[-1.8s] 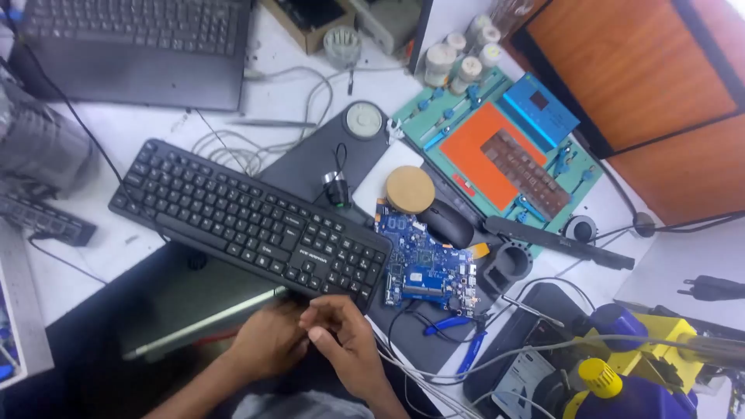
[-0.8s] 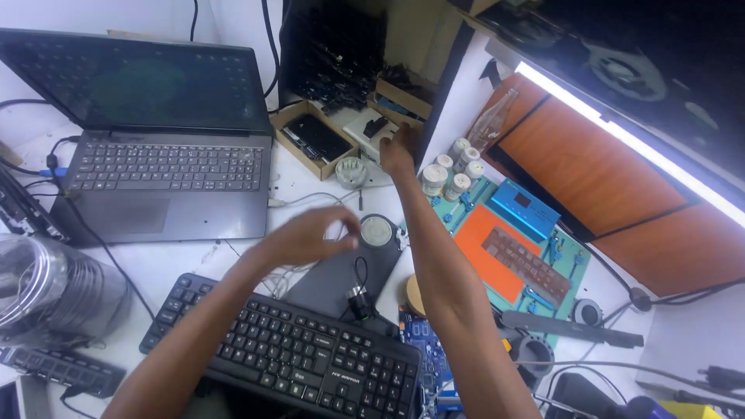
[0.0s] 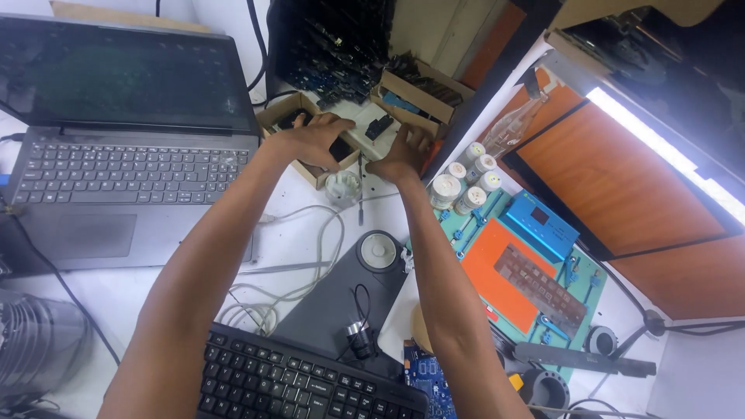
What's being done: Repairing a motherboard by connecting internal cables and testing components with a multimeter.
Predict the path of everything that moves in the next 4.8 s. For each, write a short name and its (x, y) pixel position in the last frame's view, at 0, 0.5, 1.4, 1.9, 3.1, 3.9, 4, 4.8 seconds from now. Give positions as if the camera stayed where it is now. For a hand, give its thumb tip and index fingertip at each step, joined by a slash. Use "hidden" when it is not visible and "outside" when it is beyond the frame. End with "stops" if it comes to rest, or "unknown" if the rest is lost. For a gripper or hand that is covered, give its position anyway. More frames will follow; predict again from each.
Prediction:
small black chip socket adapter: (377, 127) (377, 127) (377, 127) (377, 127) (374, 130) (441, 243) (452, 273) (480, 365)
left hand: (335, 169)/(352, 124) (366, 115)/(355, 124) (370, 122)/(352, 122) (358, 122)/(356, 131) (381, 136)/(364, 128) (442, 243)/(441, 234) (456, 270)/(448, 259) (490, 356)/(470, 338)
right hand: (367, 166)/(405, 125) (370, 171)/(409, 126) (405, 117)/(394, 132) (391, 118)/(388, 115) (394, 120)/(390, 121) (404, 114)/(395, 122) (405, 116)/(397, 123) (398, 121)/(396, 124)

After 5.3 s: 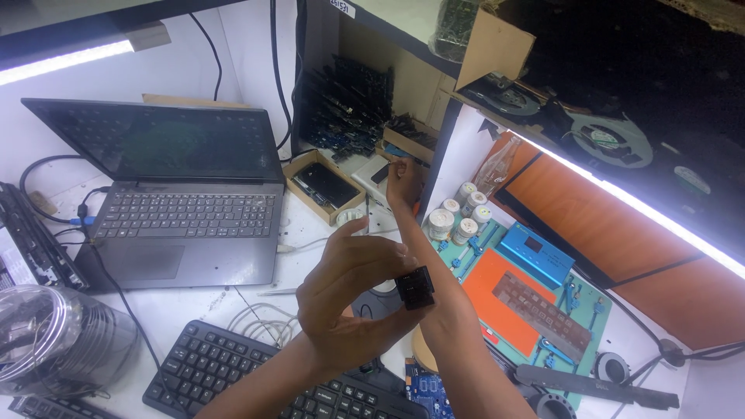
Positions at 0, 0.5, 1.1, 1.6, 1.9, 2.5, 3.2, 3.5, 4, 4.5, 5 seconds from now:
small black chip socket adapter: (414, 287) (389, 315) outside outside outside outside outside outside outside outside outside
left hand: (430, 295)/(410, 267) (400, 327)/(382, 294) outside outside unknown
right hand: (396, 163)/(395, 164) (391, 165)/(396, 164) outside outside outside outside outside outside outside outside outside

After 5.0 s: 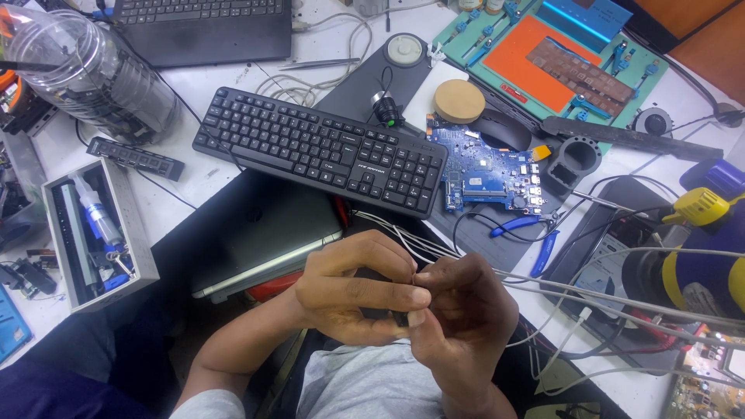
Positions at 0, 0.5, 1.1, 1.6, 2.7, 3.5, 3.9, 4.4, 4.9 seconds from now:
small black chip socket adapter: (400, 318) (408, 319) (407, 318) (392, 315) (403, 317) (399, 318) (398, 268) outside outside
left hand: (418, 326)/(423, 298) (406, 325)/(420, 298) (412, 325)/(418, 294) (403, 316)/(404, 288) (424, 325)/(422, 292) (419, 328)/(417, 293) (400, 273)/(400, 242) (281, 84)/(235, 27) outside
right hand: (408, 298)/(424, 285) (429, 314)/(421, 286) (427, 314)/(423, 288) (406, 337)/(419, 321) (407, 337)/(415, 319) (402, 334)/(410, 319) (381, 289)/(440, 240) outside outside

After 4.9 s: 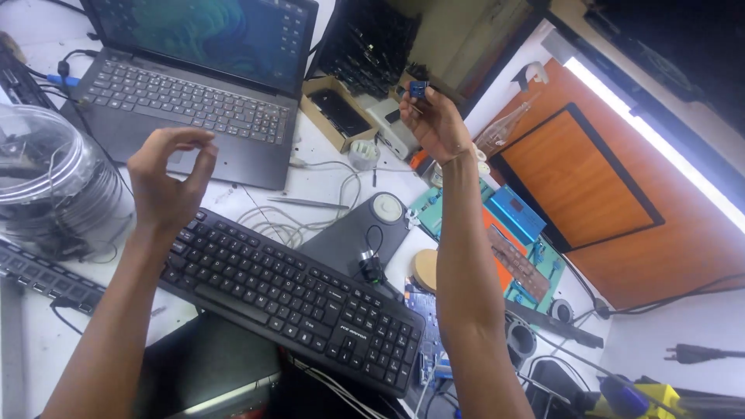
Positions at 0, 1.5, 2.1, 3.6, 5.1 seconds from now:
small black chip socket adapter: (418, 91) (388, 111) stops
left hand: (211, 145)/(210, 137) (205, 160)/(205, 149) (207, 161)/(206, 150) (208, 162)/(208, 154) (210, 163)/(210, 156)
right hand: (428, 91)/(409, 88) (392, 112)/(394, 105) (391, 112)/(395, 106) (395, 113)/(399, 111) (393, 105)/(397, 116)

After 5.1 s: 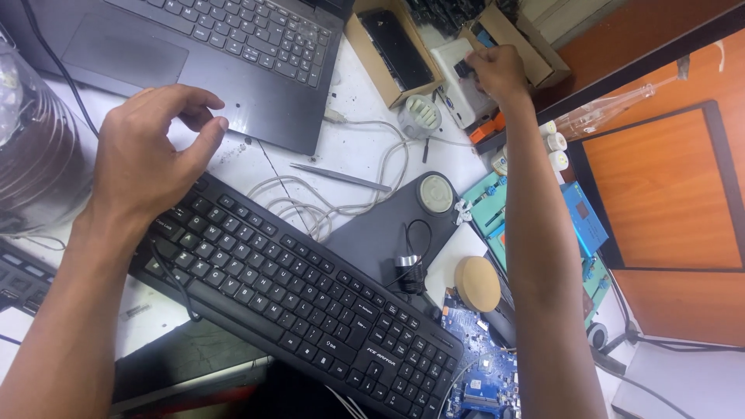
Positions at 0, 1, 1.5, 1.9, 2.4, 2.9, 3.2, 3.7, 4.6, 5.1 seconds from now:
left hand: (218, 119)/(219, 108) (224, 126)/(223, 115) (221, 124)/(221, 114) (224, 126)/(223, 114) (225, 122)/(222, 112) (195, 107)/(173, 58) (188, 122)/(148, 49) (199, 123)/(149, 40) (196, 127)/(170, 54) (192, 128)/(162, 53)
right hand: (469, 54)/(469, 71) (482, 44)/(479, 60) (494, 42)/(471, 61) (493, 43)/(470, 65) (485, 51)/(466, 61) (474, 52)/(470, 54) (475, 54)/(476, 58) (476, 57)/(473, 58) (472, 62)/(473, 65) (473, 60)/(473, 65)

